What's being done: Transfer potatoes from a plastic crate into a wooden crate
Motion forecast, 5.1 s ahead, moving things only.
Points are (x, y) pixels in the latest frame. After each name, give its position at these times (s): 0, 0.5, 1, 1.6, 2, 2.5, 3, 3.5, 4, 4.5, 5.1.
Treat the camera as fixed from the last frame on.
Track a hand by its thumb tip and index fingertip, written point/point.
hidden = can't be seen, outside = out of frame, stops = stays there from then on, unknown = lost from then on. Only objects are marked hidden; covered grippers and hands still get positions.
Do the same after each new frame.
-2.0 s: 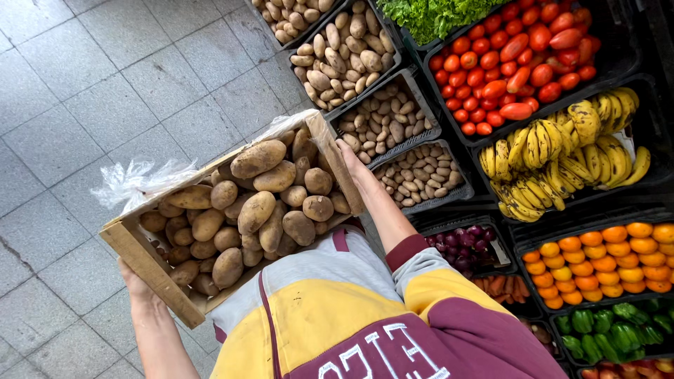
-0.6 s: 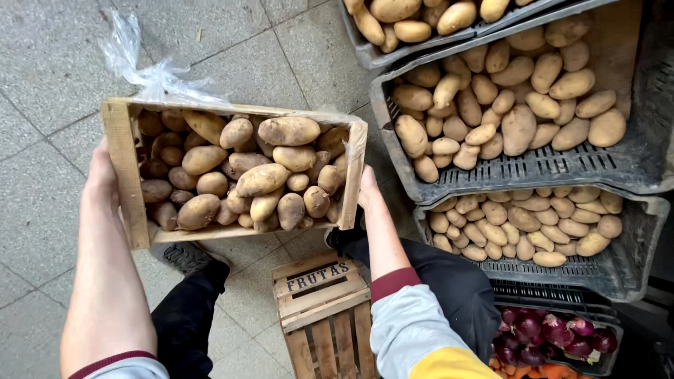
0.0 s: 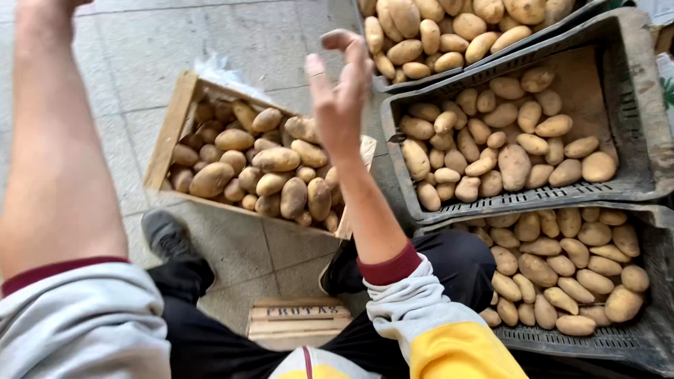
long pale potato: hidden hidden hidden hidden (311, 191) (429, 177) stops
large brown potato: hidden hidden hidden hidden hidden hidden hidden (317, 151) (302, 157) (319, 136) (312, 138)
left hand: outside (272, 131)/(270, 119) (299, 195)/(295, 197) (285, 172)/(276, 173) (304, 164)/(298, 159) (291, 158)/(291, 149) (278, 150)/(289, 147) (301, 190)/(298, 141) (298, 186)/(296, 150) (302, 134)/(318, 124) (312, 168)/(314, 130)
right hand: (310, 69)/(323, 53) (334, 149)/(337, 143) (317, 213)/(319, 205) (315, 202)/(299, 166) (311, 210)/(296, 171) (423, 166)/(428, 170) (324, 178)/(318, 158) (308, 166)/(315, 146) (309, 177)/(301, 142) (313, 158)/(320, 154) (322, 157)/(326, 131)

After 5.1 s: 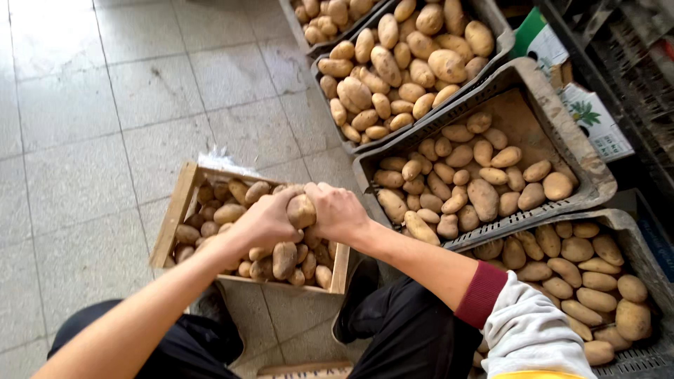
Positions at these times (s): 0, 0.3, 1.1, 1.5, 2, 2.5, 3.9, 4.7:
large brown potato: (301, 211) (304, 217) (311, 213) (303, 227) (304, 210) (303, 215) (298, 208) (326, 152)
left hand: (304, 237)/(302, 204) (295, 234)/(294, 211) (294, 227)/(303, 205) (303, 247)/(299, 231) (287, 221)/(291, 207) (308, 214)/(295, 212) (309, 212)/(281, 206) (279, 188)/(276, 193)
right hand: (313, 225)/(314, 203) (311, 228)/(309, 205) (307, 238)/(308, 222) (325, 227)/(313, 215) (299, 235)/(305, 215) (309, 228)/(310, 211) (291, 228)/(292, 199) (327, 164)/(328, 137)

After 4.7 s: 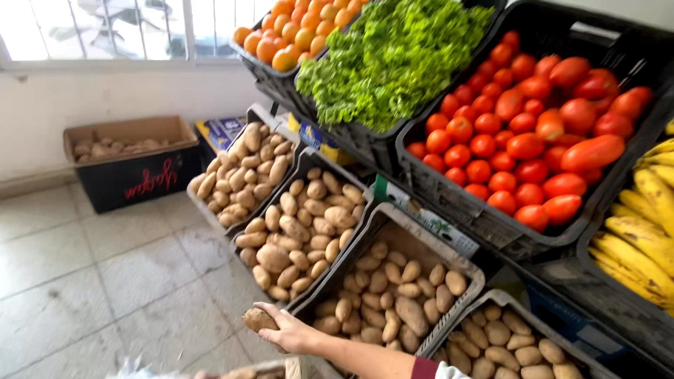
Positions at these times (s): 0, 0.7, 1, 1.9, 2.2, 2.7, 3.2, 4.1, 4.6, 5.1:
large brown potato: (259, 319) (360, 195) (343, 217) hidden hidden hidden hidden hidden hidden hidden
right hand: (262, 331)/(258, 304) (328, 207)/(336, 186) (311, 238)/(308, 226) outside outside outside outside outside outside outside

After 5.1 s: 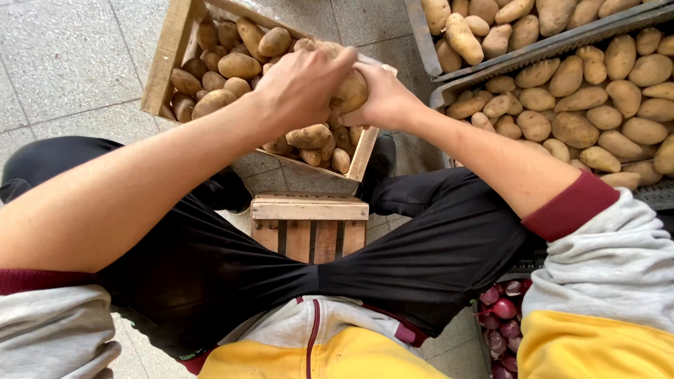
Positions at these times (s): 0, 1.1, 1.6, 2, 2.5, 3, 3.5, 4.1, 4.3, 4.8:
plump yellowish potato: (349, 91) (341, 88) (342, 86) (351, 95) (345, 102) outside (470, 1) stops
left hand: (321, 103)/(334, 69) (363, 76)/(322, 91) (346, 111)/(325, 71) (340, 81)/(323, 86) (339, 94)/(328, 97) (335, 41)/(304, 63) (326, 52)/(313, 51) (310, 42)/(295, 41) (309, 52)/(293, 49) (327, 92)/(308, 62)
right hand: (340, 125)/(342, 93) (349, 106)/(356, 89) (354, 118)/(359, 100) (354, 128)/(350, 108) (345, 128)/(346, 99) (450, 14)/outside (391, 61)/(393, 48) (336, 124)/(305, 99) (341, 130)/(305, 112) (335, 103)/(336, 84)

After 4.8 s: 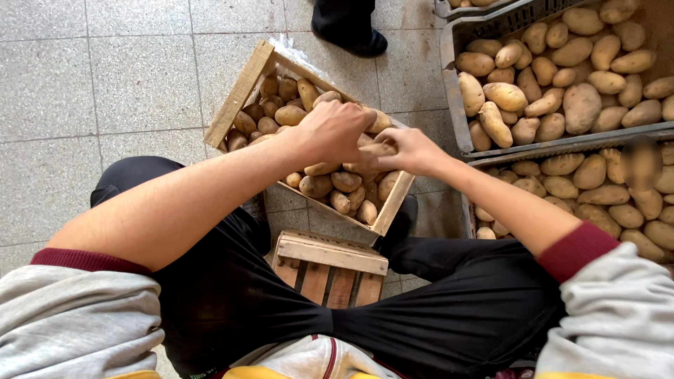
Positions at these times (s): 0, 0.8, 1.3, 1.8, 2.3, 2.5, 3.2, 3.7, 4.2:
large oval tan potato: (371, 157) (369, 169) (379, 147) (385, 144) (381, 154) (372, 157) (360, 144) (350, 156) (379, 139)
left hand: (372, 159)/(359, 132) (355, 160)/(357, 151) (379, 114)/(365, 140) (398, 142)/(371, 142) (391, 128)/(369, 144) (384, 124)/(349, 151) (368, 88)/(361, 95) (356, 128)/(357, 113) (396, 160)/(373, 133)
right hand: (373, 167)/(376, 150) (366, 191)/(376, 172) (364, 164)/(382, 141) (369, 167)/(386, 141) (361, 173)/(380, 144) (359, 175)/(380, 149) (380, 186)/(372, 172) (354, 161)/(365, 153) (384, 122)/(383, 143)

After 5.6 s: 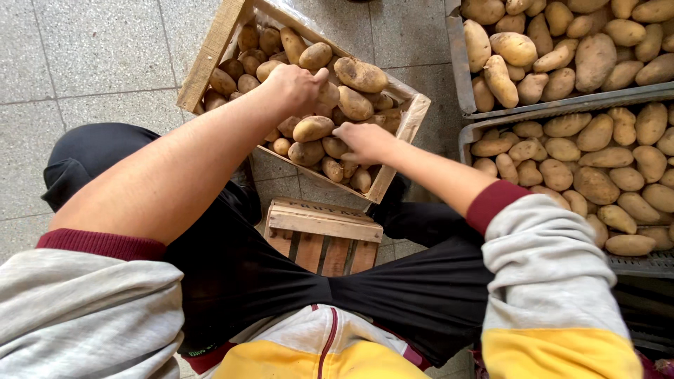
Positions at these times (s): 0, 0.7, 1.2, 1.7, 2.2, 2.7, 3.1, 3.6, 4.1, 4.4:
rounded tan potato: hidden (382, 109) (385, 107) (368, 122) (382, 119) (386, 114) (366, 116) (364, 133) (351, 140) (353, 126)
left hand: (318, 103)/(317, 82) (401, 93)/(384, 96) (398, 114)/(384, 97) (374, 90)/(364, 116) (391, 134)/(365, 110) (379, 129)/(394, 85) (383, 151)/(374, 129) (350, 135)/(351, 122) (344, 161)/(336, 141) (370, 146)/(358, 120)
right hand: (344, 156)/(344, 140) (361, 129)/(383, 94) (404, 85)/(379, 107) (358, 143)/(374, 105) (363, 142)/(378, 104) (374, 138)/(375, 120) (386, 116)/(379, 103) (365, 158)/(373, 145) (367, 151)/(369, 145) (390, 119)/(388, 114)

